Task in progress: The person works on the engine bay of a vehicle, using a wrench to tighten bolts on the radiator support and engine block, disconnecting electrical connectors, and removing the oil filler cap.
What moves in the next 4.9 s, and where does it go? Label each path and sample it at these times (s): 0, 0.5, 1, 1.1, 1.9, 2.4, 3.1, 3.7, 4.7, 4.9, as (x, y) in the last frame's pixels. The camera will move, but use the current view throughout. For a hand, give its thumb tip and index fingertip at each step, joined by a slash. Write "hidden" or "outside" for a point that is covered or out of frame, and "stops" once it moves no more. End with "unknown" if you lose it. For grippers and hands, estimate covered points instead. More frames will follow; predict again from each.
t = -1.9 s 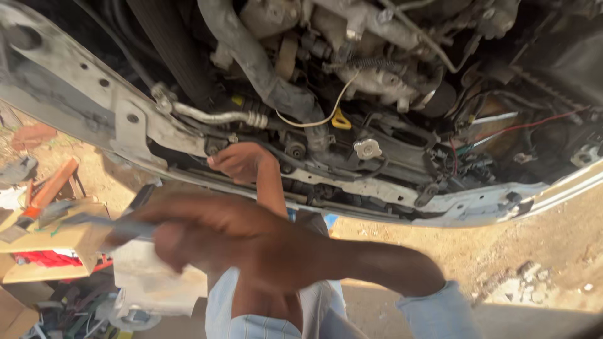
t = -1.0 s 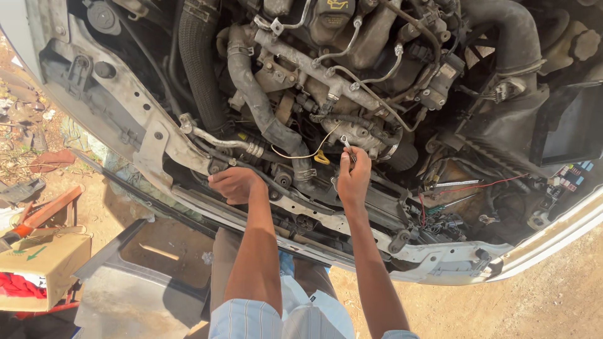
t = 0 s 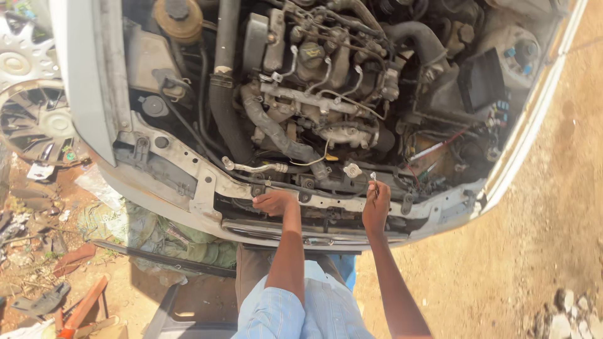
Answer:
small silver spanner: (373, 183) (409, 244) (424, 208) (432, 189) (429, 148) (425, 156) stops
long double-ended ring spanner: (426, 151) (426, 151) (426, 151) (426, 151) (426, 151) (436, 138) (484, 140) (456, 128) (297, 40) (275, 33)
left hand: (253, 200)/(259, 198) (258, 192)/(248, 187) (275, 122)/(256, 114) (265, 116)/(247, 115) (269, 107)/(242, 118) (261, 113)/(247, 124) (276, 112)/(246, 120) (271, 110)/(251, 119) (236, 110)/(235, 120) (234, 108)/(235, 118)
right hand: (372, 186)/(370, 183) (412, 244)/(407, 241) (436, 210)/(433, 202) (439, 193)/(443, 181) (422, 148)/(427, 147) (424, 140)/(427, 148) (466, 150)/(465, 151) (438, 145)/(439, 148) (303, 71)/(294, 76) (282, 65)/(276, 71)

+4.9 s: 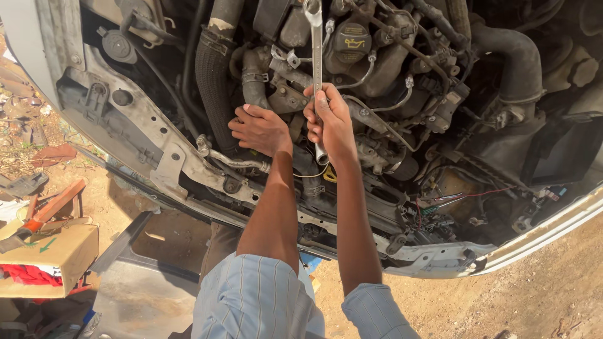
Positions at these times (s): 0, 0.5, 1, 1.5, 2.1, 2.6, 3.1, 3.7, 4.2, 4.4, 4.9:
long double-ended ring spanner: (318, 83) (341, 153) (326, 145) (319, 158) (394, 201) (367, 186) (435, 137) (387, 127) (382, 122) (347, 117) (322, 99)
right hand: (321, 95)/(309, 99) (342, 158)/(337, 170) (326, 147)/(321, 162) (313, 156)/(306, 168) (390, 202)/(377, 205) (364, 184)/(352, 189) (423, 139)/(408, 140) (382, 140)/(363, 149) (380, 130)/(358, 138) (353, 121)/(335, 134) (322, 98)/(307, 114)

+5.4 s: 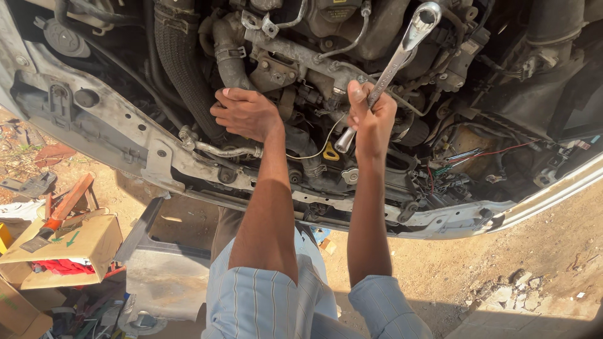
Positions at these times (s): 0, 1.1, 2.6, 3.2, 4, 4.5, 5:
long double-ended ring spanner: (382, 85) (342, 3) (461, 185) (475, 157) (454, 156) stops
black oil filler cap with yellow symbol: (338, 3) (338, 3) (338, 3) (338, 3) (338, 3) outside outside
left hand: (226, 91)/(227, 94) (223, 91)/(226, 95) (219, 92)/(217, 95) (200, 92)/(195, 91) (226, 93)/(224, 95) (215, 92)/(218, 97) (209, 92)/(216, 96)
right hand: (355, 83)/(361, 108) outside/(331, 21) (467, 187)/(460, 178) (473, 160)/(475, 157) (362, 27)/(389, 18) (325, 8)/outside outside

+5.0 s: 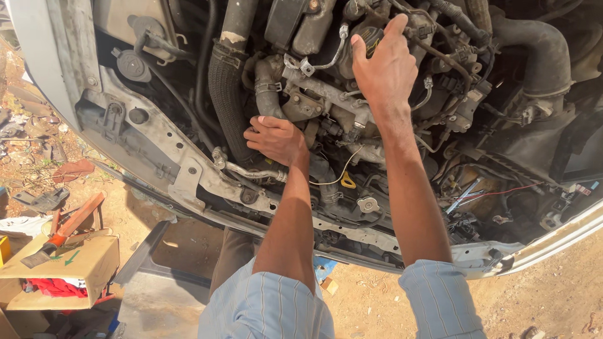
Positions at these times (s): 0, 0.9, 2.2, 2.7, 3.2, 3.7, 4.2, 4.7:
black oil filler cap with yellow symbol: (369, 43) (372, 44) (366, 48) (393, 50) (413, 74) (419, 74) (418, 69) (410, 64)
right hand: (356, 41)/(399, 21) (368, 49)/(391, 34) (350, 60)/(378, 36) (404, 64)/(412, 44) (425, 88)/(416, 82) (430, 86)/(439, 76) (409, 76)/(428, 69) (407, 79)/(430, 61)

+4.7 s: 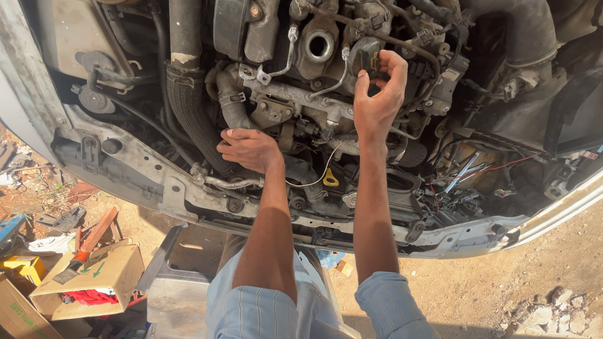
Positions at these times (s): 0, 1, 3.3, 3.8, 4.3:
left hand: (232, 132)/(236, 134) (231, 133)/(235, 135) outside unknown
right hand: (363, 74)/(382, 54) (340, 152)/(342, 145) (278, 150)/(279, 147) (283, 150)/(283, 148) (285, 148)/(284, 148)

